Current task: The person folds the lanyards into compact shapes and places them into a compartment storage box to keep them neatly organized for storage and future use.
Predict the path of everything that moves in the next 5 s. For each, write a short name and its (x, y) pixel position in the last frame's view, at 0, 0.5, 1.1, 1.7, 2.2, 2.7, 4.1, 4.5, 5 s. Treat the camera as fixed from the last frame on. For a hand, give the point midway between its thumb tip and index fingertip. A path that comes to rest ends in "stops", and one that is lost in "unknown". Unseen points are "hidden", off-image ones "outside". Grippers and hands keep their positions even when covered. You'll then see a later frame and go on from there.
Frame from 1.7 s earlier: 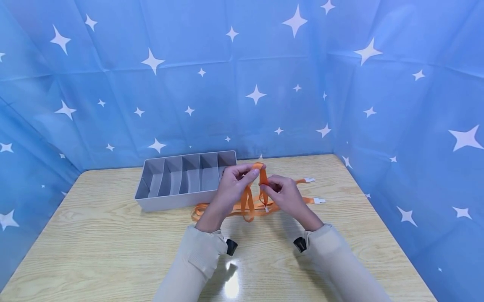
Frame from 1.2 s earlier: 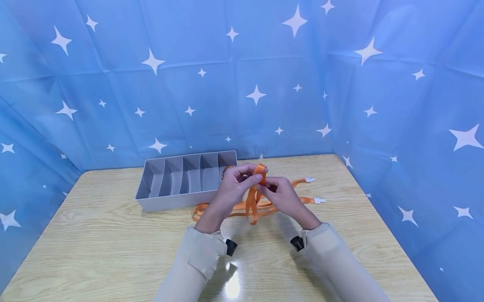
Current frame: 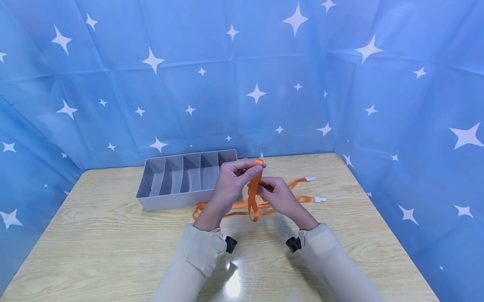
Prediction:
left hand: (268, 167) (265, 166) (265, 166) (261, 161) (256, 159) (248, 156) (248, 173) (252, 179) (251, 182)
right hand: (259, 187) (258, 194) (250, 199) (250, 200) (250, 202) (254, 203) (256, 187) (257, 183) (261, 176)

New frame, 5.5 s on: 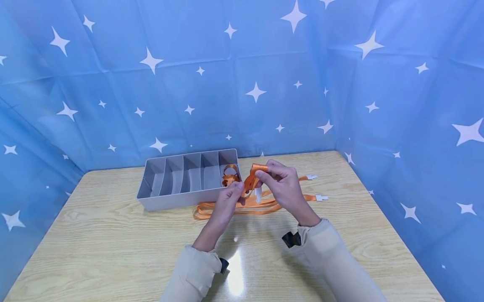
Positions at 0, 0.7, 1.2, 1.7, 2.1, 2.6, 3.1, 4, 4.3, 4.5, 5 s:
left hand: (250, 193) (265, 192) (262, 193) (259, 196) (257, 195) (256, 194) (253, 194) (249, 188) (248, 188) (249, 187) (253, 187)
right hand: (262, 176) (260, 176) (262, 172) (267, 175) (269, 174) (266, 175) (258, 185) (249, 195) (248, 196) stops

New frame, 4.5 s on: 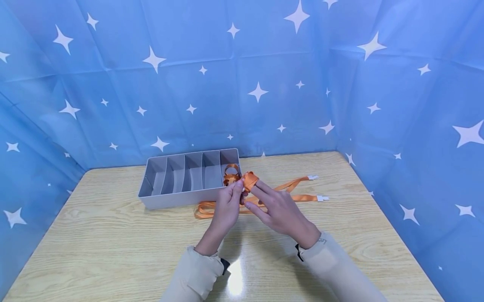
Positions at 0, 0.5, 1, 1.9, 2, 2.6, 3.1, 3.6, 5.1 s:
orange lanyard with white clip: (249, 180) (247, 179) (247, 179) (250, 176) (243, 172) (240, 172) (228, 171) (220, 172) (215, 173)
left hand: (251, 187) (255, 187) (253, 187) (253, 183) (251, 181) (244, 179) (230, 177) (223, 175) (218, 177)
right hand: (251, 198) (249, 199) (250, 197) (258, 190) (258, 190) (253, 188) (249, 182) (247, 179) (241, 173)

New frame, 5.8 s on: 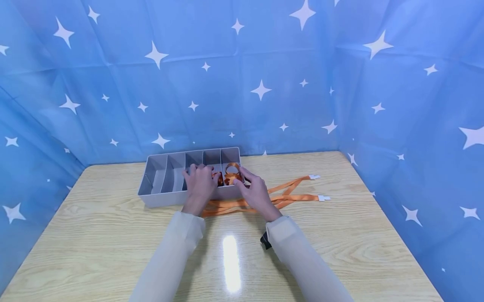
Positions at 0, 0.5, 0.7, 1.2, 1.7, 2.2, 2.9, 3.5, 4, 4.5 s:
orange lanyard with white clip: (250, 209) (250, 209) (250, 209) (250, 209) (250, 209) (250, 209) (250, 209) (258, 211) (261, 215) (260, 215)
left hand: (222, 173) (226, 170) (228, 169) (234, 171) (247, 183) (251, 197) (246, 205) stops
right hand: (243, 173) (243, 173) (244, 173) (258, 170) (268, 177) (277, 188) (287, 200) (291, 201) (291, 207) (290, 206)

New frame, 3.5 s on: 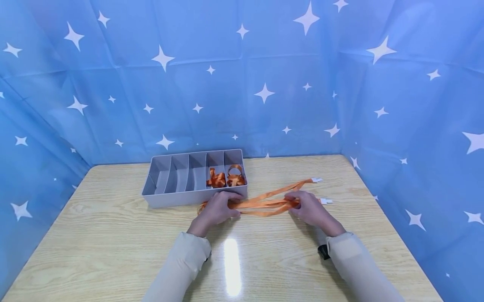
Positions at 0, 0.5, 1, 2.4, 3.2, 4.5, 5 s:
orange lanyard with white clip: (262, 211) (264, 215) (264, 215) (267, 197) (268, 193) (264, 184) (259, 182)
left hand: (248, 207) (248, 210) (247, 209) (250, 202) (262, 201) (260, 189) (257, 182)
right hand: (293, 204) (294, 209) (293, 208) (290, 199) (279, 186) stops

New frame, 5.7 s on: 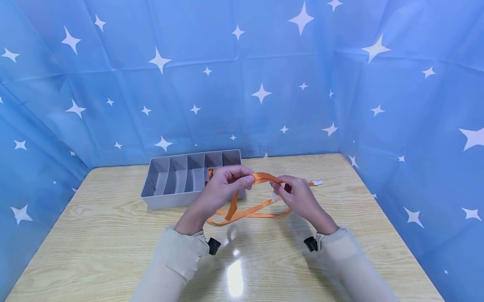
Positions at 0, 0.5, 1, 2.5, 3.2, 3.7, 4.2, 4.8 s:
orange lanyard with white clip: (257, 178) (261, 179) (262, 178) (265, 185) (264, 187) (262, 192) stops
left hand: (260, 181) (265, 181) (264, 181) (272, 195) (270, 196) (269, 194) (273, 200) (271, 203)
right hand: (277, 186) (272, 180) (269, 175) (272, 167) (268, 171) (264, 175) (261, 181) (262, 182)

